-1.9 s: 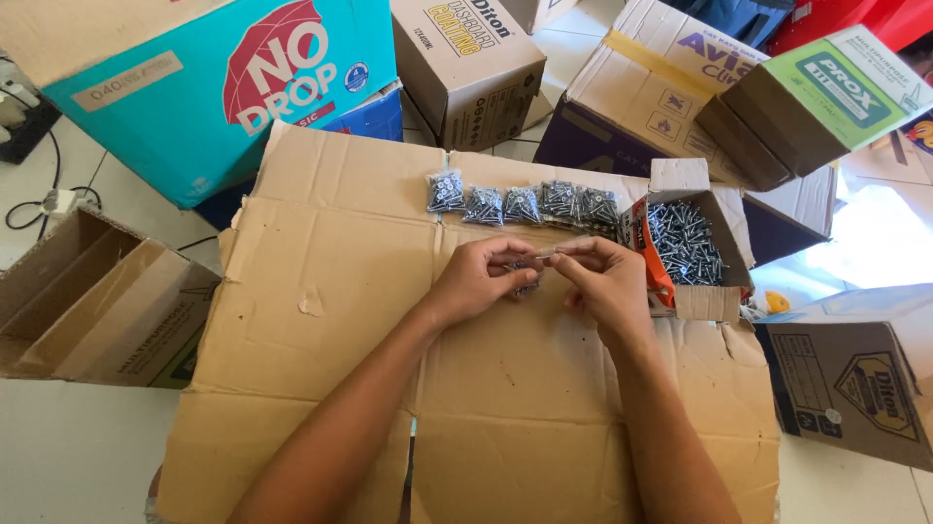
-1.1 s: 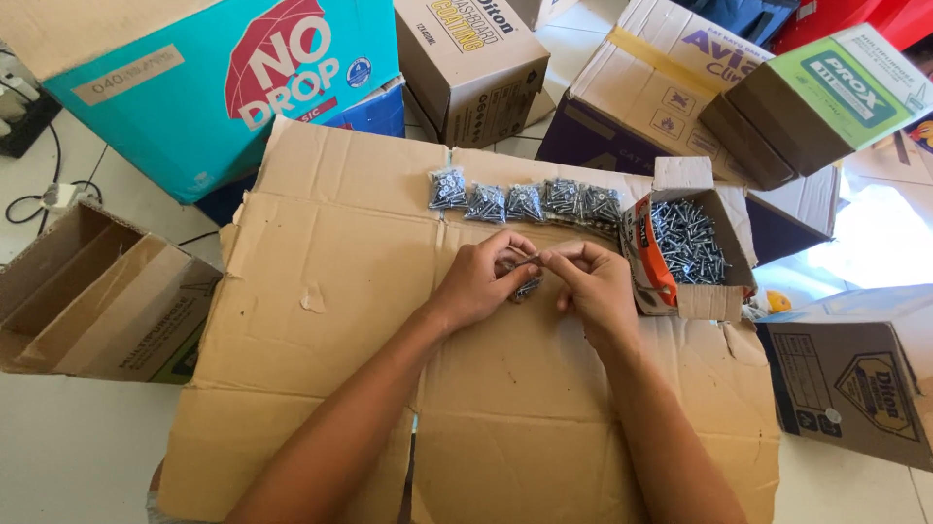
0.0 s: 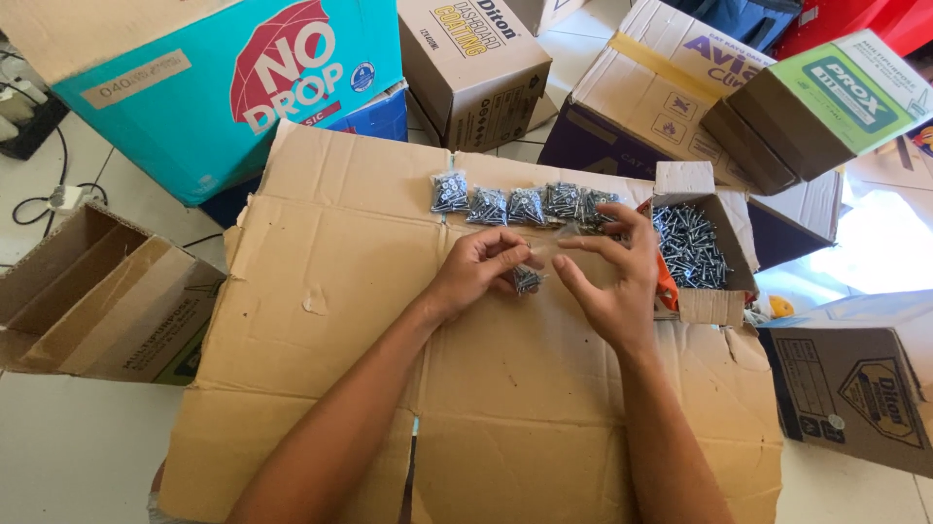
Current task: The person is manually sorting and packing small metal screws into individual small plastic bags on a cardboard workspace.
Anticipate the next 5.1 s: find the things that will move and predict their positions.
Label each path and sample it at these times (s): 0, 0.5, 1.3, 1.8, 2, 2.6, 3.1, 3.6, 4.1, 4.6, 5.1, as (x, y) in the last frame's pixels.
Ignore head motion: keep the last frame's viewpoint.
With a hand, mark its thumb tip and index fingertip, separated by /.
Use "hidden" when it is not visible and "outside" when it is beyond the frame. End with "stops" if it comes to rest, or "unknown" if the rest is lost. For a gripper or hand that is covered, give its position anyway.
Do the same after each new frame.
small clear plastic bag of screws: (528, 274) (529, 279) (528, 272) (523, 271) (524, 269) (525, 261) (525, 265) (524, 259) (528, 258) (539, 266) (523, 245)
left hand: (529, 247)/(530, 249) (532, 256)/(534, 256) (525, 247)/(526, 244) (529, 253)/(524, 246) (527, 252)/(529, 236) (514, 240)/(513, 235) (521, 251)/(524, 232) (523, 242)/(525, 232) (530, 268)/(533, 231) (533, 282)/(541, 253) (512, 242)/(523, 235)
right hand: (558, 253)/(564, 241) (543, 260)/(545, 251) (535, 270)/(536, 256) (528, 279)/(532, 270) (534, 267)/(528, 256) (536, 268)/(532, 238) (519, 277)/(516, 241) (534, 259)/(525, 234) (538, 260)/(522, 241) (566, 249)/(561, 256) (677, 227)/(693, 198)

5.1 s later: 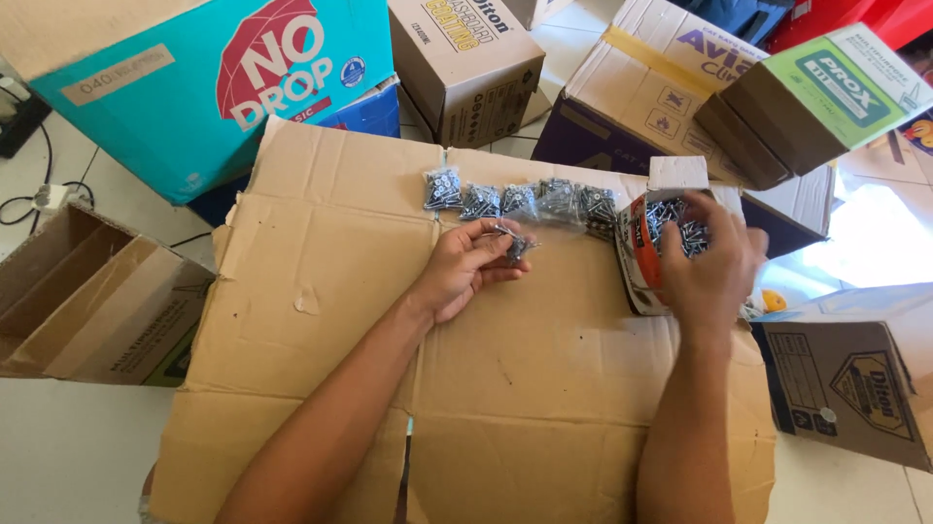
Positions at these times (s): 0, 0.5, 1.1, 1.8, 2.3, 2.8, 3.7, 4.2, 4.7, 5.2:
small clear plastic bag of screws: (518, 243) (519, 245) (521, 246) (526, 256) (528, 258) (524, 261) (527, 267) stops
left hand: (507, 239)/(517, 232) (520, 262)/(519, 232) (521, 258)/(519, 251) (525, 263)/(527, 238) (528, 271)/(529, 239) (533, 269)/(533, 243) (537, 270)/(536, 251) (540, 277)/(539, 251) (536, 271)/(538, 256) (531, 265)/(536, 248)
right hand: (672, 224)/(688, 194) (661, 250)/(662, 237) (669, 230)/(684, 240) (615, 234)/(627, 230) (572, 270)/(574, 253) (537, 273)/(540, 254) (548, 257)/(551, 244) (544, 253)/(546, 245) (554, 245)/(543, 249) (541, 262)/(542, 254)

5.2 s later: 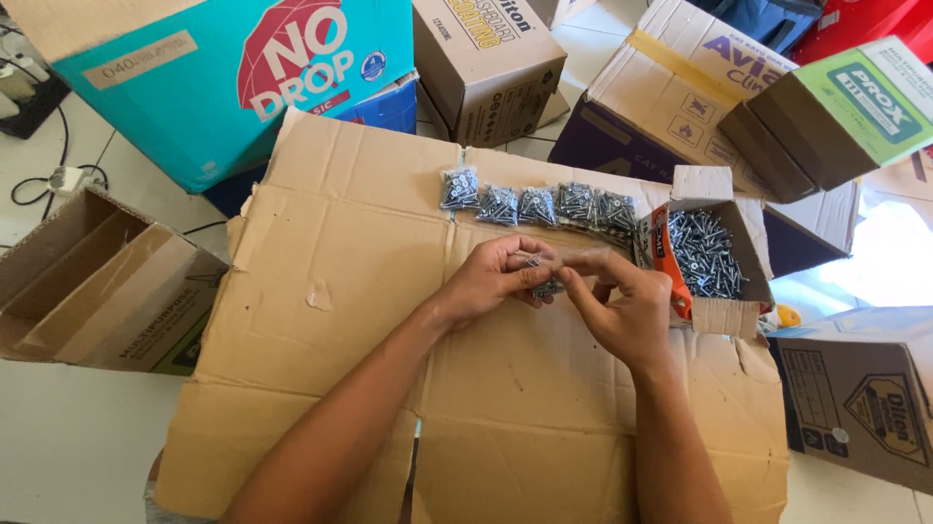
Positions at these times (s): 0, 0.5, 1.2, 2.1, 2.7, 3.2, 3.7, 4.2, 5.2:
small clear plastic bag of screws: (544, 277) (538, 272) (539, 264) (517, 229) (526, 239) (532, 242) (534, 240) (533, 244) (536, 248)
left hand: (550, 270)/(554, 253) (548, 274)/(551, 252) (553, 293)/(563, 266) (528, 241)/(531, 224) (538, 270)/(539, 235) (523, 259)/(544, 229) (528, 254)/(543, 229) (518, 264)/(544, 231) (525, 267)/(544, 237)
right hand: (562, 269)/(563, 260) (588, 263)/(568, 255) (588, 252)/(570, 268) (669, 251)/(690, 226) (676, 245)/(670, 235) (681, 260)/(677, 229) (681, 253)/(676, 245) (675, 257)/(671, 231) (675, 251)/(676, 246)

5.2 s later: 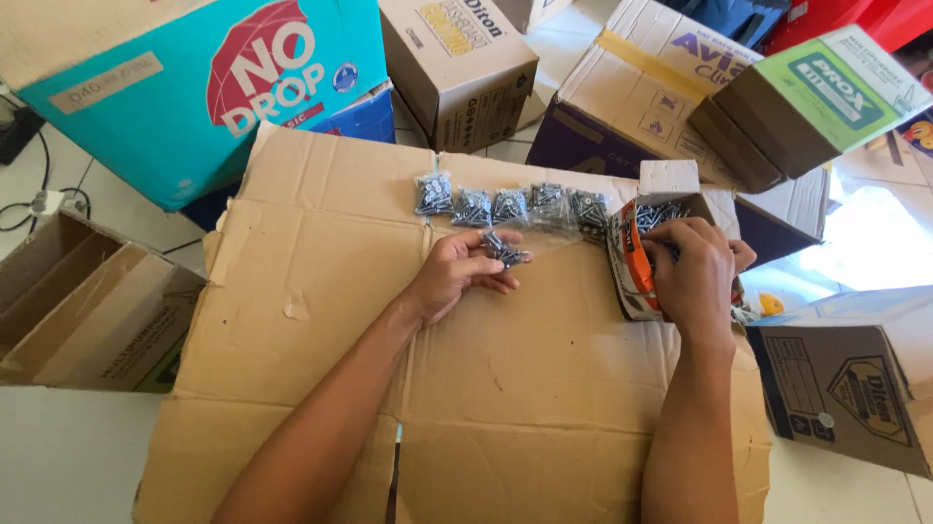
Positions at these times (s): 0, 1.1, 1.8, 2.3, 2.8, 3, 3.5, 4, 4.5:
small clear plastic bag of screws: (507, 249) (512, 260) (516, 266) (514, 269) (506, 263) (503, 262) (508, 263) stops
left hand: (497, 268)/(515, 238) (508, 276)/(521, 240) (514, 285)/(528, 247) (511, 291)/(528, 248) (513, 290)/(529, 252) (516, 286)/(532, 250) (519, 284)/(531, 256) (506, 262)/(526, 259) (506, 250)/(519, 270)
right hand: (647, 245)/(647, 239) (591, 253)/(583, 239) (544, 285)/(524, 255) (538, 283)/(521, 265) (517, 272)/(511, 266) (515, 285)/(518, 258) (523, 275)/(526, 266) (520, 270)/(508, 261) (517, 271)/(521, 264)

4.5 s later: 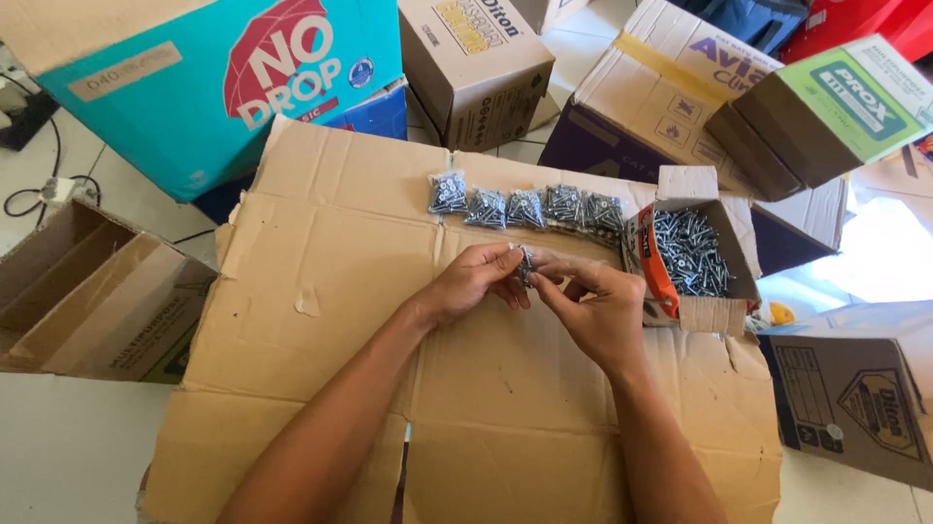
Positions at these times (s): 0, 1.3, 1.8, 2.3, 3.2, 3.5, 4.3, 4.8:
small clear plastic bag of screws: (526, 266) (522, 262) (500, 230) (499, 230) (511, 240) (520, 253) (528, 264) (527, 270)
left hand: (521, 250)/(534, 271) (529, 275)/(539, 253) (509, 253)/(511, 225) (505, 248)/(515, 223) (510, 243)/(526, 229) (516, 243)/(536, 239) (532, 289)/(544, 251) (530, 297)/(543, 255)
right hand: (534, 273)/(539, 265) (566, 257)/(566, 248) (661, 254)/(679, 240) (662, 252)/(672, 244) (670, 228)/(681, 224) (636, 236)/(638, 229) (576, 285)/(586, 262) (555, 281)/(543, 259)

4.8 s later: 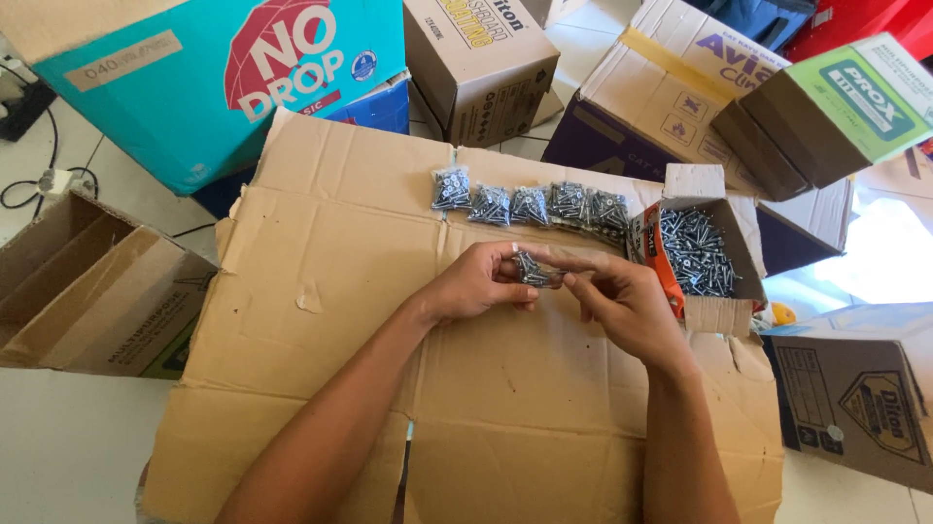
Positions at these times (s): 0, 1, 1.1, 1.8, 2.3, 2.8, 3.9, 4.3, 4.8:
small clear plastic bag of screws: (532, 268) (529, 265) (529, 266) (532, 262) (530, 268) (530, 264) (521, 243) stops
left hand: (534, 296)/(548, 253) (541, 292)/(547, 260) (542, 292)/(548, 259) (541, 283)/(550, 253) (538, 292)/(548, 260) (536, 289)/(553, 258) (527, 269)/(536, 232) (525, 269)/(536, 236) (527, 261)/(536, 233)
right hand: (561, 280)/(549, 258) (546, 273)/(544, 254) (546, 273)/(545, 256) (555, 256)/(556, 245) (547, 262)/(554, 250) (556, 254)/(547, 251) (670, 257)/(676, 249) (669, 258)/(678, 252) (689, 231)/(694, 225)

